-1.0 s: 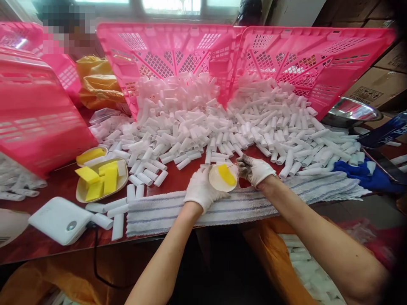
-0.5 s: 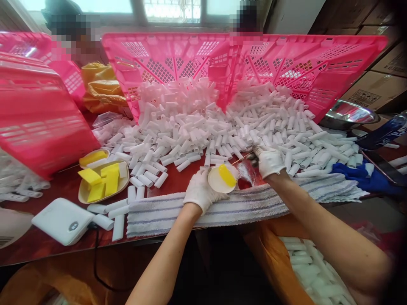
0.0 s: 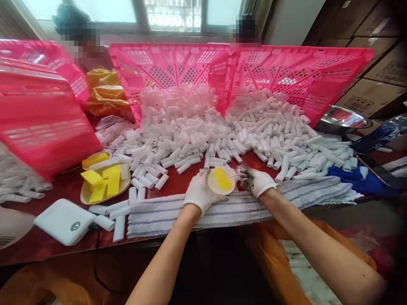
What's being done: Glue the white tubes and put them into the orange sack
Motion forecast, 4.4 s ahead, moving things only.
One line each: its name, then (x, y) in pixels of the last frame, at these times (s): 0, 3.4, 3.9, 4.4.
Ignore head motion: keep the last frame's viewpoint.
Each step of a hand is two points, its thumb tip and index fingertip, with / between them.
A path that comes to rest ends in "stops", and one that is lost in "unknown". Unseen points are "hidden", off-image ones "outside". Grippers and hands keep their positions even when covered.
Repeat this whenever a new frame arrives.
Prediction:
thin glue stick: (234, 176) (232, 166) (227, 167) (227, 167)
left hand: (227, 200)/(210, 170) (224, 201)/(210, 171) (223, 191)/(210, 170) (189, 176)/(189, 167)
right hand: (243, 166)/(244, 171) (239, 155)/(236, 160) (238, 150)/(239, 151) (248, 159)/(248, 154)

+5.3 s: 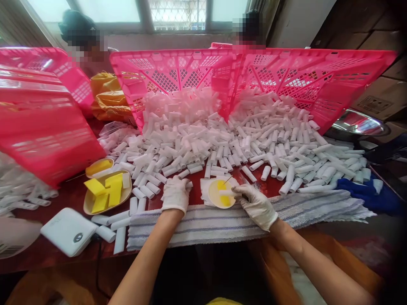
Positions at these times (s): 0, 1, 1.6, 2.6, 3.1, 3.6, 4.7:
white plastic tube: (228, 192) (233, 203) (242, 198) (266, 226) hidden hidden hidden
white tube cap: (188, 186) (193, 189) (224, 201) (253, 225) hidden hidden hidden
white plastic tube: hidden hidden hidden hidden hidden (249, 180) (230, 199)
white tube cap: hidden hidden hidden hidden hidden (186, 176) (196, 189)
left hand: (190, 185)/(188, 183) (198, 189)/(194, 184) (228, 207)/(225, 198) (253, 209)/(256, 225) (178, 185)/(174, 178) (189, 182)/(186, 171) (202, 190)/(199, 184)
right hand: (235, 195)/(232, 189) (238, 205)/(233, 200) (251, 189)/(244, 192) (276, 209)/(268, 222) (257, 181)/(260, 184) (246, 173)/(249, 177) (234, 202)/(231, 191)

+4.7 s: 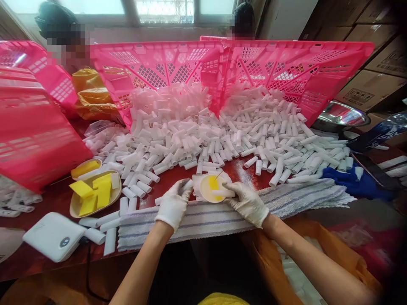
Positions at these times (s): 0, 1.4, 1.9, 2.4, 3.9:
white plastic tube: (222, 193) (232, 220) hidden hidden hidden
white tube cap: (188, 186) (221, 220) hidden hidden hidden
white plastic tube: hidden hidden (253, 162) (250, 152) (223, 192)
white tube cap: hidden (164, 194) (170, 191) (176, 188) (192, 189)
left hand: (193, 186)/(190, 180) (219, 202)/(224, 217) (184, 196)/(184, 187) (179, 189)/(176, 183) (196, 190)/(193, 184)
right hand: (226, 196)/(222, 186) (237, 210)/(237, 218) unknown

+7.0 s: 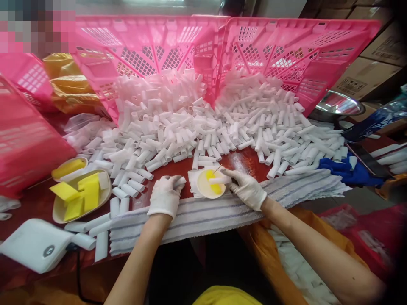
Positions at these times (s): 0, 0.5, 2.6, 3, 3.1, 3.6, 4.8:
white plastic tube: hidden hidden hidden (261, 166) (254, 168) (218, 180) (231, 194)
white tube cap: hidden hidden hidden (184, 171) (182, 174) (181, 188) (199, 197)
left hand: (182, 184)/(180, 178) (190, 184)/(186, 179) (184, 167)/(183, 159) (188, 172)/(184, 167) (186, 175)/(183, 169) (189, 186)/(183, 182) (204, 200)/(202, 190)
right hand: (226, 182)/(220, 174) (226, 188)/(222, 183) unknown

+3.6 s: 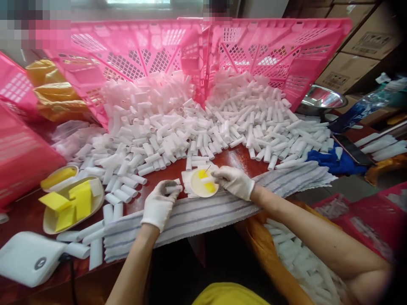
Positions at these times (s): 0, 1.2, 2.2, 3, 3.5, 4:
white plastic tube: (211, 179) (223, 192) hidden hidden hidden hidden
white tube cap: (174, 189) (193, 196) hidden hidden hidden hidden
white plastic tube: hidden hidden hidden (229, 164) (211, 176) (212, 181)
white tube cap: hidden (170, 176) hidden (184, 182) (187, 175) (187, 176)
left hand: (182, 187)/(176, 183) (198, 200)/(196, 190) (188, 186)/(187, 178) (185, 181)/(181, 177) (187, 177)/(185, 173) (188, 178)/(185, 173)
right hand: (215, 179)/(212, 176) (226, 194)/(226, 188) (288, 182)/(284, 186) (230, 162)/(226, 159) (213, 176)/(216, 174) (218, 185)/(214, 180)

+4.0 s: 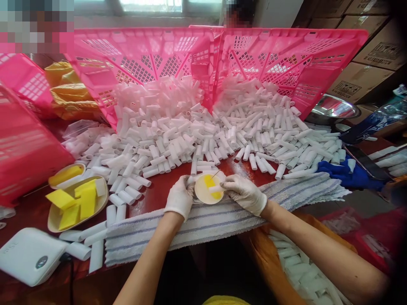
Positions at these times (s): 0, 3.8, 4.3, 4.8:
left hand: (192, 183)/(190, 178) (178, 210)/(181, 202) (156, 174)/(148, 168) (177, 186)/(173, 170)

